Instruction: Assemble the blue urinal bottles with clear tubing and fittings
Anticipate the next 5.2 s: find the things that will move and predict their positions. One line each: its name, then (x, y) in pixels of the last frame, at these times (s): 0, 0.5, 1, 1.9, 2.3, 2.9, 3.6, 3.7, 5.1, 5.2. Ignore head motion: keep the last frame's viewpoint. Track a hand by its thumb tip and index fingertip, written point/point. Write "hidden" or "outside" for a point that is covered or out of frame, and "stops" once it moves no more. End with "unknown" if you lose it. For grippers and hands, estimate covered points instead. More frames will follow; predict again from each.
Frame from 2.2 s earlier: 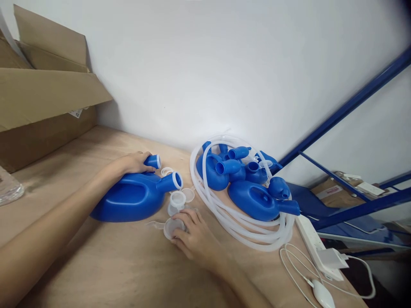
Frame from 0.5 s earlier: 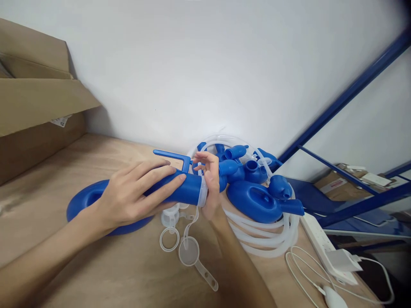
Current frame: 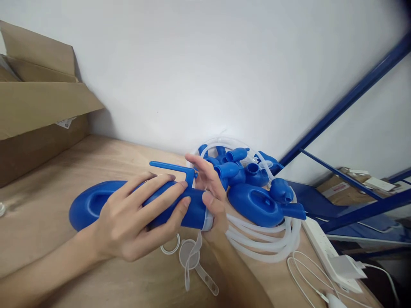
small blue urinal cup with handle: (177, 205) (175, 200) (175, 216) (175, 215) (183, 197) (177, 194) (176, 191) (175, 191) (173, 203) (174, 204)
clear cap with strap: (209, 217) (213, 221) (218, 231) hidden hidden (207, 181) (215, 187) (214, 186) (213, 205) (213, 206)
left hand: (167, 211)/(184, 206) (188, 224)/(173, 165) (173, 234)/(187, 192) (181, 199)/(181, 204) (190, 212)/(189, 186) (181, 207)/(184, 176) (181, 201)/(184, 171) (181, 200)/(183, 171) (179, 213)/(191, 180) (178, 215)/(192, 182)
right hand: (203, 190)/(197, 154) (206, 196)/(208, 149) (210, 197)/(227, 149) unknown

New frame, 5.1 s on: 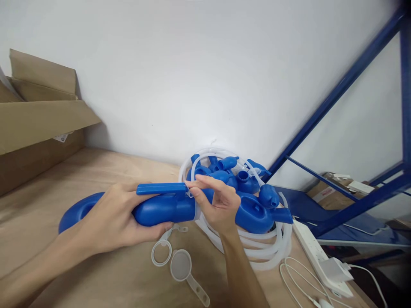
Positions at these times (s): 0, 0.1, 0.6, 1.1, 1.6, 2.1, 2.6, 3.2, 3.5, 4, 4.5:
small blue urinal cup with handle: (162, 209) (162, 209) (159, 215) (162, 190) (165, 201) (170, 201) (172, 201) (169, 185) (134, 161) (130, 178) (128, 182)
clear cap with strap: (196, 207) (196, 209) (194, 213) (193, 185) (198, 194) (197, 189) (196, 189) (195, 184) (146, 132) (143, 162) (145, 166)
large blue urinal bottle: (83, 214) (83, 214) (83, 214) (83, 214) (83, 214) (83, 214) (83, 214) (83, 214) (83, 214) (102, 227) (101, 223)
left hand: (167, 218)/(179, 186) (167, 220)/(180, 189) (164, 225)/(179, 193) (166, 196)/(165, 172) (169, 201)/(169, 181) (175, 188)/(175, 186) (178, 203)/(177, 183) (166, 199)/(168, 167) (144, 173)/(126, 135) (137, 174)/(135, 157) (136, 179)/(139, 160)
right hand: (192, 189)/(190, 181) (189, 192)/(190, 188) (180, 197)/(185, 192) (189, 192)/(184, 161) (197, 199)/(188, 172) (199, 187)/(185, 173) (202, 181)/(184, 187) (197, 170)/(185, 172) (172, 191)/(171, 168) (139, 215)/(144, 196) (139, 213)/(143, 196)

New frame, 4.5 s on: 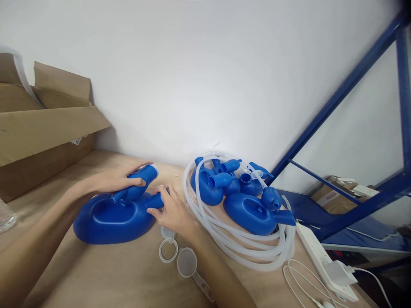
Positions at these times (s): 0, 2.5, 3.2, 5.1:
clear cap with strap: (153, 168) (133, 161) (142, 164) (143, 164)
large blue urinal bottle: (116, 219) (115, 210) stops
clear tube with connector cap: hidden (229, 234) (200, 227) (197, 232)
left hand: (145, 179)/(148, 162) (132, 191)/(143, 166) (132, 194)/(149, 169) (135, 192)/(148, 170)
right hand: (148, 211)/(152, 196) (256, 144)/(248, 151) (182, 182)/(186, 170) (154, 201)/(153, 181)

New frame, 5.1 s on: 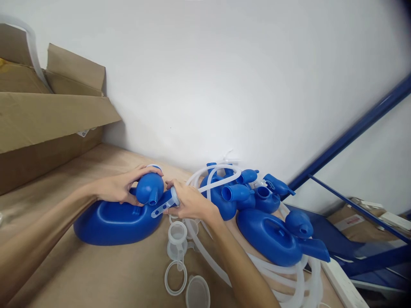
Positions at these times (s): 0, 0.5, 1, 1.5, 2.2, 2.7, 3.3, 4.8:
small blue urinal cup with handle: (150, 187) (150, 188) (148, 187) (147, 186) (146, 186) (146, 187) (146, 186) (141, 187)
clear tube with connector cap: (215, 261) (221, 247) (216, 253) (225, 251) (226, 258) (224, 258) (229, 262) (227, 256)
right hand: (163, 212)/(164, 187) (156, 208)/(168, 175) (167, 202)/(165, 186) (170, 187)/(172, 189) (172, 195)/(168, 189) (171, 194)/(167, 191) (168, 194)/(166, 191) (171, 198)/(159, 185)

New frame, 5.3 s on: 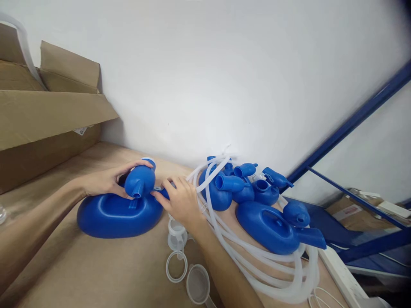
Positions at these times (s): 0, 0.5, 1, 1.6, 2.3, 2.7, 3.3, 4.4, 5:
large blue urinal bottle: (120, 215) (120, 215) (120, 215) (121, 216) (120, 217) (122, 216) (122, 217) (123, 215) (104, 227)
clear tube with connector cap: (225, 248) (226, 249) (227, 250) (225, 247) (224, 247) (223, 247) (226, 247) (220, 262) (219, 238)
left hand: (136, 193)/(151, 165) (136, 194)/(150, 166) (135, 193)/(148, 165) (133, 192)/(149, 166) (136, 194)/(149, 166) (136, 194)/(149, 166) (137, 195)/(150, 166) (142, 191)/(152, 164) (134, 187)/(134, 164)
right hand: (152, 192)/(161, 189) (157, 192)/(156, 191) (156, 192)/(157, 192) (158, 192)/(160, 192) (157, 192)/(156, 189) (155, 193)/(159, 194) (155, 191)/(160, 193) (175, 211)/(167, 186) (213, 237)/(213, 220)

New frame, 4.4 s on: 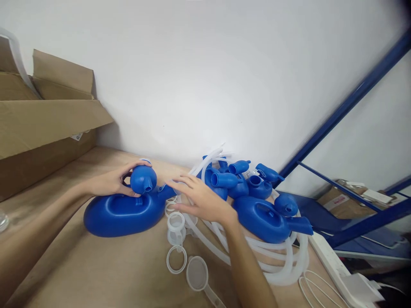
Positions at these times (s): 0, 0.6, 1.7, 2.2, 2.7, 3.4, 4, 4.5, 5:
small blue urinal cup with handle: (143, 180) (134, 178) (126, 170) (123, 168) (128, 170) stops
clear cap with strap: (146, 161) hidden hidden hidden hidden (109, 159) (109, 159) (109, 159) hidden
large blue urinal bottle: (125, 213) (108, 225) (107, 214) (107, 210) (108, 209) (107, 211) stops
clear tube with connector cap: (215, 250) (216, 231) (215, 194) (218, 216) (235, 274) (224, 268) (230, 271) (295, 307) outside
left hand: (142, 191)/(150, 165) (133, 188)/(133, 166) (130, 179)/(122, 163) (128, 177)/(122, 162) (133, 177)/(125, 160) (176, 191)/(166, 149) (173, 200)/(178, 201) unknown
right hand: (173, 207)/(165, 184) (210, 231)/(210, 216) (283, 219)/(278, 214) (340, 201)/(351, 190) (381, 206)/(405, 171) (297, 194)/(287, 169) (293, 191)/(283, 173) (166, 250)/(168, 210) (206, 195)/(194, 185)

